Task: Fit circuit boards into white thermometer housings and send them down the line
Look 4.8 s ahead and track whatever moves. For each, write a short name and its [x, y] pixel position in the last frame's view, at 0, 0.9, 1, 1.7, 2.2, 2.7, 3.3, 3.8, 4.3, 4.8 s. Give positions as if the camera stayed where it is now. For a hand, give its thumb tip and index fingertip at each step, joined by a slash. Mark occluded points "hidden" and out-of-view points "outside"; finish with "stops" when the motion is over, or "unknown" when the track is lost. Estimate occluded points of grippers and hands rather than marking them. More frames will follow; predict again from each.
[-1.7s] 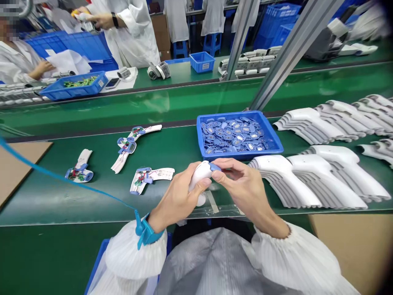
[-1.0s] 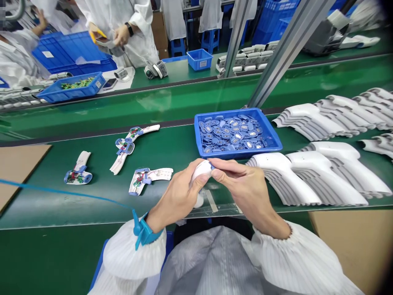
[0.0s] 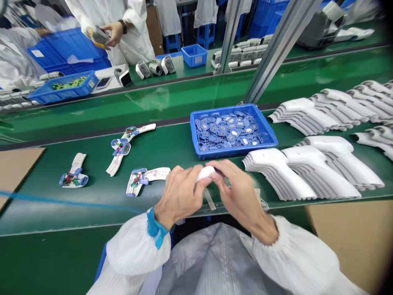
white thermometer with blue trim: [204, 175] [196, 192] [203, 199] [186, 197] [145, 194] [157, 104] stops
white thermometer housing with circuit board: [136, 131] [136, 131] [136, 131] [136, 131] [136, 131] [160, 150] [196, 180] [200, 174] [204, 183] [204, 181]
white housing cover shell: [273, 161] [273, 161] [273, 161] [273, 161] [273, 161] [273, 161] [273, 161] [273, 161] [272, 162] [208, 189]
left hand: [208, 179]/[208, 175] [186, 164]/[189, 184] [192, 159]/[191, 180] [196, 209]/[188, 183] [158, 159]/[149, 169] unknown
right hand: [216, 173]/[206, 168] [205, 200]/[205, 200] [203, 204]/[202, 202] [201, 200]/[194, 191] [163, 194]/[167, 188] [194, 182]/[195, 172] [194, 180]/[195, 185] [215, 180]/[217, 184] [274, 177]/[285, 169] [218, 194]/[217, 182]

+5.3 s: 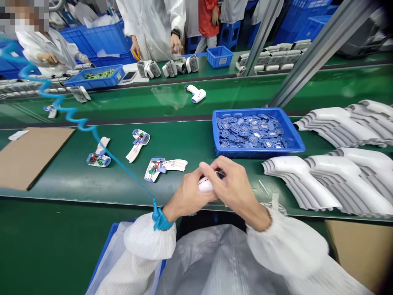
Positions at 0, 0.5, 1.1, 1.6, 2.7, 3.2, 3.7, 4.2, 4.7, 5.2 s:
white thermometer housing with circuit board: [210, 181] [208, 186] [200, 175] [200, 173] [207, 173] [224, 155] [238, 166] [242, 178] [230, 178] [192, 87]
white housing cover shell: [207, 185] [212, 186] [203, 179] [195, 179] [200, 182] [213, 168] [223, 178] [220, 185] [217, 190] hidden
small blue end cap: hidden hidden hidden hidden hidden [235, 158] [254, 174] [258, 200] hidden hidden
left hand: [220, 191]/[214, 184] [218, 191]/[211, 183] [194, 182]/[195, 176] [203, 173]/[200, 173] [209, 167]/[207, 174] [225, 167]/[222, 157] [228, 172]/[226, 170] [219, 173]/[217, 179] [214, 159]/[209, 174] [149, 106]/[144, 112]
right hand: [206, 166]/[212, 177] [204, 152]/[209, 177] [229, 133]/[224, 135] [221, 134]/[219, 133] [221, 122]/[218, 123] [239, 155]/[226, 152] [247, 173]/[238, 168] [243, 183]/[242, 201] [222, 191]/[220, 195] [180, 171]/[180, 161]

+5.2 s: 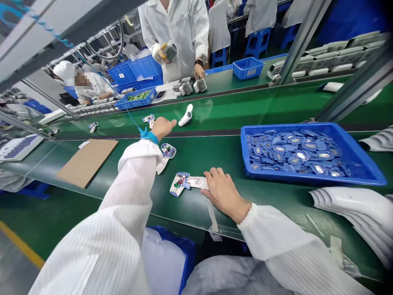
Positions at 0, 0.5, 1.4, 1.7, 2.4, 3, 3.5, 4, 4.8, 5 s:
white thermometer housing with circuit board: [189, 183] [224, 198] [243, 199] [248, 200] [236, 202] [233, 201] [239, 185] [239, 185] [251, 195] [251, 197]
white thermometer housing with circuit board: [149, 120] [149, 120] [149, 120] [149, 120] [149, 120] [149, 120] [193, 113] [192, 145] [186, 163] [186, 163]
white housing cover shell: [359, 202] [359, 202] [367, 207] [327, 209] [234, 204] [231, 202] [239, 185] [239, 185] [249, 196] [250, 198]
left hand: [177, 125]/[172, 130] [230, 204]/[223, 197] [246, 198]/[241, 194] [252, 197]/[252, 196] [250, 214]/[245, 205] [240, 213]/[232, 201] [210, 118]/[201, 116] [186, 154]/[183, 151] [247, 197]/[246, 194] [249, 194]/[246, 196]
right hand: [204, 189]/[205, 178] [244, 202]/[238, 192] [375, 225]/outside [340, 231]/[346, 213] [229, 180]/[237, 195] [223, 168]/[231, 187] [265, 157]/[259, 157] [256, 144]/[255, 149] [284, 196]/[268, 188] [276, 200]/[263, 187]

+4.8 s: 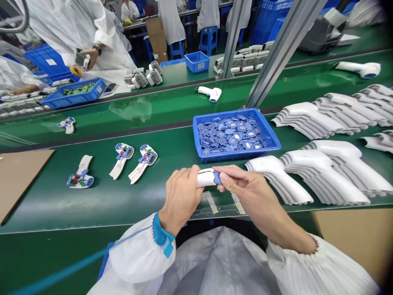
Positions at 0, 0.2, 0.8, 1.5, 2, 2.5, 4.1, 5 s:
white thermometer housing with circuit board: [203, 178] [204, 180] [207, 182] [191, 181] [193, 181] [183, 189] [179, 109] [179, 109]
white thermometer housing with circuit board: [68, 125] [68, 125] [68, 125] [68, 125] [68, 125] [68, 125] [126, 105] [206, 216]
white housing cover shell: [203, 179] [204, 181] [206, 182] [192, 181] [195, 180] [185, 188] hidden hidden
left hand: [200, 181]/[198, 179] [201, 178]/[199, 181] [210, 185]/[213, 175] [199, 168]/[200, 182] [180, 159]/[183, 177] [166, 160]/[177, 175] [131, 120]/[128, 125] [214, 194]/[211, 191]
right hand: [218, 173]/[210, 169] [216, 177]/[207, 169] [216, 185]/[204, 169] [209, 184]/[203, 180] [209, 187]/[205, 181] [189, 195]/[190, 199] [180, 171]/[179, 168] [231, 190]/[230, 194]

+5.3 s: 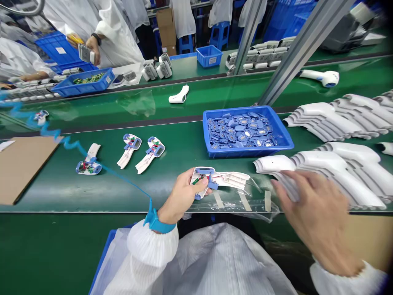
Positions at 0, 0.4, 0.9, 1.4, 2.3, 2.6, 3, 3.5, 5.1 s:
white thermometer housing with circuit board: [215, 179] [214, 177] [212, 182] [211, 189] [198, 184] [199, 186] [183, 169] [196, 162] [193, 183]
white housing cover shell: [279, 165] [288, 167] [213, 189] [210, 190] [196, 186] [198, 187] [184, 170] [196, 163] [194, 182]
left hand: [213, 177]/[211, 177] [211, 174]/[213, 174] [218, 185]/[213, 184] [206, 199]/[204, 176] [206, 194]/[202, 187] [206, 191]/[197, 187] [176, 175]/[175, 169] [201, 167]/[196, 163] [183, 154]/[187, 172]
right hand: [272, 181]/[278, 171] [285, 182]/[294, 169] [215, 196]/[215, 182] [214, 198]/[204, 176] [186, 162]/[201, 179] [188, 156]/[197, 176] [215, 133]/[214, 135] [211, 148]/[206, 148] [200, 191]/[202, 193]

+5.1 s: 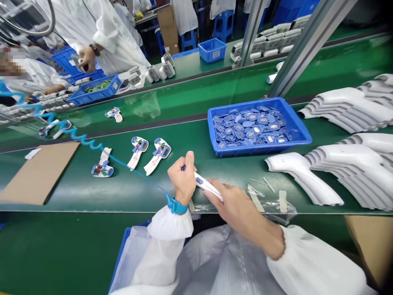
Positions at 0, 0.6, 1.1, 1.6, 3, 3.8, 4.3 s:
white thermometer housing with circuit board: [201, 182] [163, 131] [172, 104] stops
white thermometer housing with circuit board: [114, 114] [114, 114] hidden hidden [219, 177] [209, 179] [202, 188]
white housing cover shell: [201, 182] [161, 130] hidden hidden hidden hidden hidden
white housing cover shell: [298, 166] [298, 166] [298, 166] [298, 166] [300, 163] [209, 182] [205, 188]
left hand: [189, 154]/[194, 172] [145, 117]/[147, 132] unknown
right hand: [208, 191]/[211, 193] [222, 181]/[220, 169] unknown

